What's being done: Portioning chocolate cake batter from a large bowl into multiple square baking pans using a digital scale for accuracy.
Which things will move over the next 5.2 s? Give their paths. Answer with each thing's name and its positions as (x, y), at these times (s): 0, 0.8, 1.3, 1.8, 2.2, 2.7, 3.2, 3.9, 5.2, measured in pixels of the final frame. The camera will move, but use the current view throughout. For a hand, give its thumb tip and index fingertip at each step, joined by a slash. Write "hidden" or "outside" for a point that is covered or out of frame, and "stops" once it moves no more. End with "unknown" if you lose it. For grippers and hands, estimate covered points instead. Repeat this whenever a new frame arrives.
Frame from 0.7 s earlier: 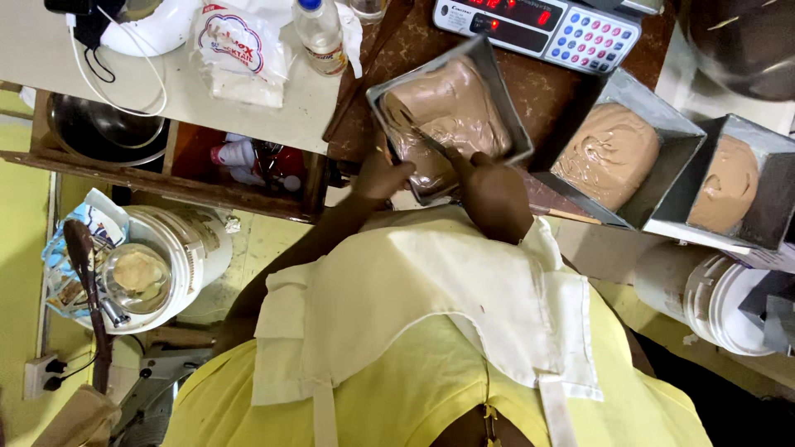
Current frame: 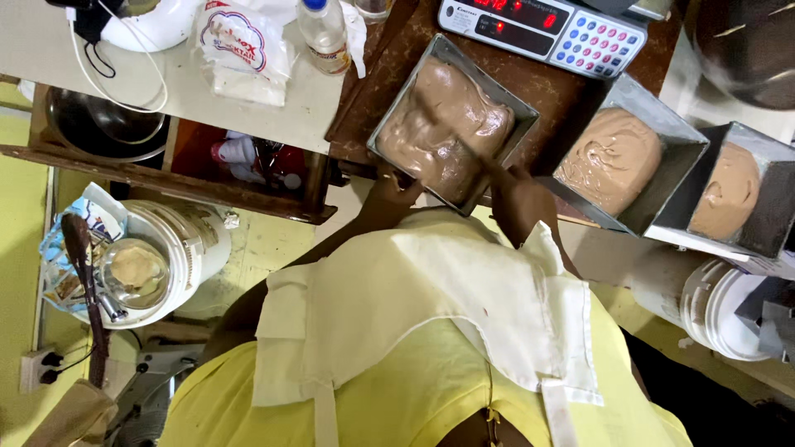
spatula with dark handle: (465, 140) (468, 149) (480, 171) (517, 149) (500, 153) (533, 121) (472, 104) (485, 174) (581, 85)
large yellow plastic bowl: hidden hidden hidden hidden hidden outside outside outside (373, 22)
left hand: (420, 180)/(398, 170) (392, 142)/(391, 111) (390, 140)/(389, 118) outside/(291, 6) outside outside outside outside (183, 21)/outside
right hand: (487, 189)/(477, 173) (509, 193)/(499, 179) (527, 189)/(519, 188) (548, 191)/(545, 169) (527, 201)/(526, 192) (552, 192)/(537, 176) (520, 176)/(514, 146) (516, 204)/(510, 176) (571, 149)/(593, 126)

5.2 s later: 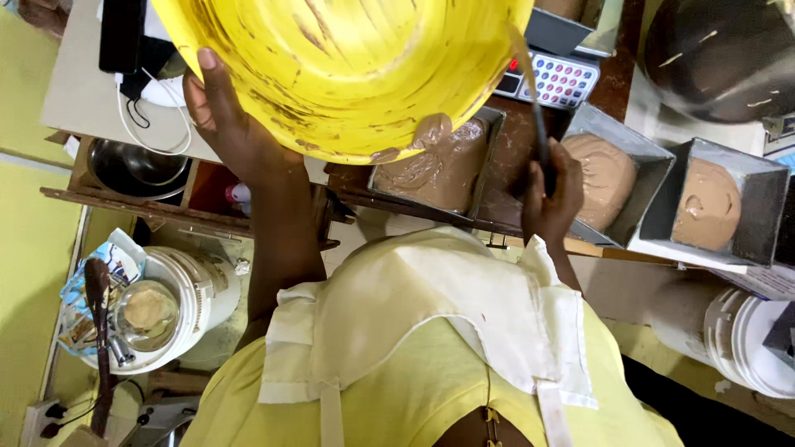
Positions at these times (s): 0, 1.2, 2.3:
spatula with dark handle: (537, 112) (449, 165) (479, 141)
large yellow plastic bowl: (348, 62) (413, 58) (364, 37)
left hand: (207, 63)/(209, 45) (379, 100)/(361, 127) (303, 46)/(313, 60)
right hand: (537, 167)/(552, 145) (502, 213)/(496, 205) (505, 195)/(500, 168)

